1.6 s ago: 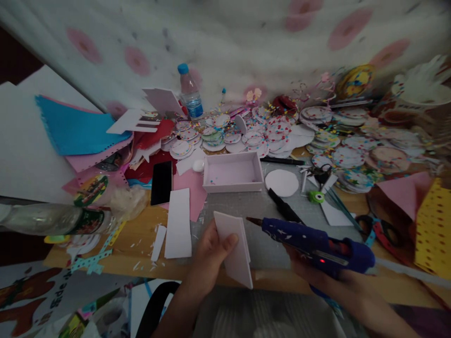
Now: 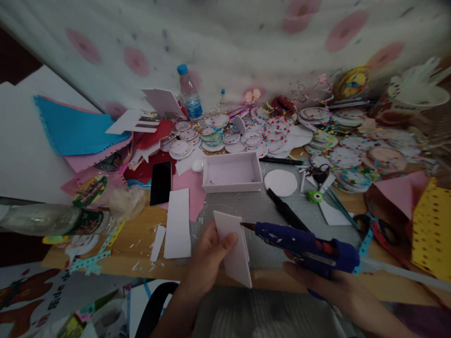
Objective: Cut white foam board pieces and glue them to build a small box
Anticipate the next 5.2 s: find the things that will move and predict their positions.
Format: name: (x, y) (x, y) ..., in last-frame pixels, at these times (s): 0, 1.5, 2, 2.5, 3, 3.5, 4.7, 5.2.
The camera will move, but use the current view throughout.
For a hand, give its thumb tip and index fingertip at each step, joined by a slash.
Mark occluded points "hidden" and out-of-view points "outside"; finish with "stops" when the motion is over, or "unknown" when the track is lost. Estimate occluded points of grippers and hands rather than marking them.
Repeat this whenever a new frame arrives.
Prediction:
blue hot glue gun: (307, 251) (304, 270) (305, 265) (313, 255) (318, 254) (322, 253) (317, 254) (312, 259)
smaller white foam board piece: (245, 240) (235, 230) (238, 235) (246, 242) (250, 243) (249, 243) (246, 241) (242, 237)
left hand: (234, 233)/(235, 218) (226, 222)/(227, 212) (228, 226)/(228, 213) (234, 233)/(233, 220) (237, 236)/(237, 219) (237, 234)/(235, 219) (235, 234)/(234, 221) (232, 230)/(230, 219)
right hand: (284, 264)/(283, 265) (286, 284)/(278, 259) (286, 280)/(277, 252) (290, 269)/(294, 274) unknown

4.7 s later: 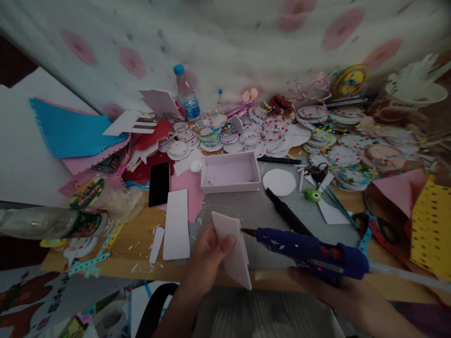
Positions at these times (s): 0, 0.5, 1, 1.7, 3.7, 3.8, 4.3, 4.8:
blue hot glue gun: (314, 254) (309, 260) (305, 265) (304, 264) (438, 220) (421, 220) (417, 231) (417, 231)
larger white foam board piece: (232, 249) (229, 246) (226, 244) (226, 244) (230, 232) (233, 232) (263, 259) (232, 234)
smaller white foam board piece: (244, 242) (240, 238) (236, 237) (235, 236) (236, 220) (240, 220) (266, 238) (238, 221)
left hand: (232, 235)/(232, 222) (229, 231)/(227, 220) (226, 229)/(225, 219) (227, 228)/(225, 220) (229, 216)/(228, 216) (233, 216)/(233, 216) (265, 232)/(269, 227) (234, 215)/(241, 213)
right hand: (288, 268)/(297, 278) (288, 272)/(291, 275) (287, 275)/(283, 261) (287, 276)/(279, 257) (430, 234)/(449, 235) (424, 232)/(438, 229) (345, 255)/(325, 231) (238, 220)/(232, 202)

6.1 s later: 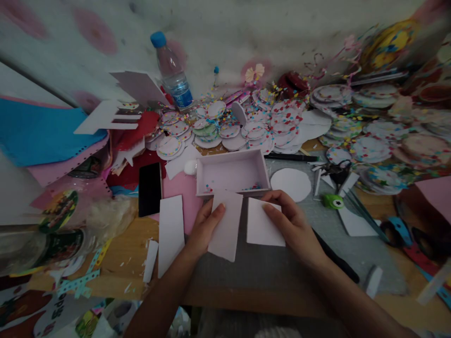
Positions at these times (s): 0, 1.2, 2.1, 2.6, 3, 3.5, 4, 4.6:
left hand: (224, 204)/(230, 201) (228, 207)/(232, 201) (231, 209)/(234, 203) stops
right hand: (266, 202)/(264, 204) (264, 212)/(268, 208) (261, 213)/(266, 209) stops

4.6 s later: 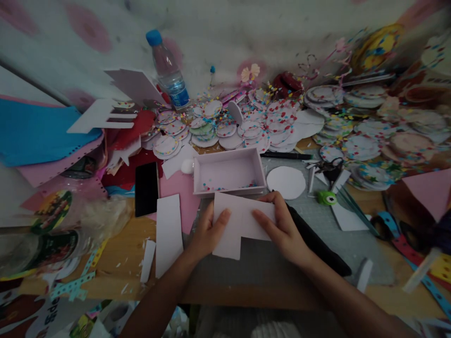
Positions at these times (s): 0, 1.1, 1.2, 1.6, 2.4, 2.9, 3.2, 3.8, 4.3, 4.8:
larger white foam board piece: (228, 226) (217, 211) (218, 208) (224, 212) stops
left hand: (229, 209)/(230, 202) (217, 218)/(219, 221) (218, 218)/(221, 218) (222, 214)/(222, 220) (223, 216)/(220, 224) (223, 215)/(221, 224) (223, 216)/(221, 225) (224, 220)/(218, 231) (227, 227)/(223, 236) (227, 222)/(228, 222)
right hand: (256, 209)/(261, 207) (274, 221)/(268, 200) (270, 217)/(259, 198) (254, 220)/(251, 217) (253, 222)/(254, 219) (250, 223)/(253, 223) (252, 221)/(253, 219) (254, 215)/(253, 218) (249, 215)/(257, 221) (253, 214)/(255, 215)

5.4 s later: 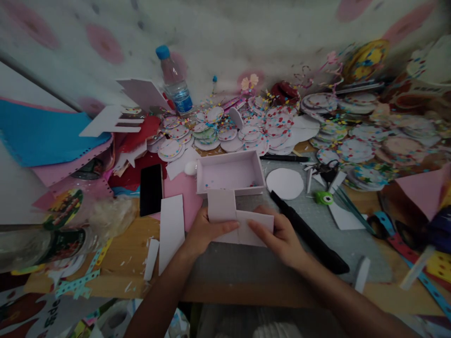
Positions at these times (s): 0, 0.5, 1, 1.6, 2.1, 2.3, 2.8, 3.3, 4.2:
larger white foam board piece: (223, 215) (220, 215) (235, 207) (231, 248) (235, 312) (242, 314) (249, 299) (227, 297) (230, 302)
smaller white foam board piece: (255, 229) (254, 231) (279, 213) (264, 220) (282, 293) (292, 315) (297, 305) (273, 287) (271, 279)
left hand: (237, 224)/(232, 214) (238, 226)/(229, 219) (210, 212)/(228, 199) (212, 217)/(206, 203) (221, 280)/(214, 258) (249, 322)/(245, 291) (260, 300)/(258, 310) (252, 303)/(241, 253) (222, 257)/(219, 250)
right hand: (249, 222)/(258, 232) (247, 227)/(253, 237) (272, 215)/(268, 210) (270, 224)/(267, 197) (278, 288)/(272, 277) (283, 318)/(273, 323) (285, 304)/(277, 311) (265, 278)/(266, 284) (261, 264)/(262, 253)

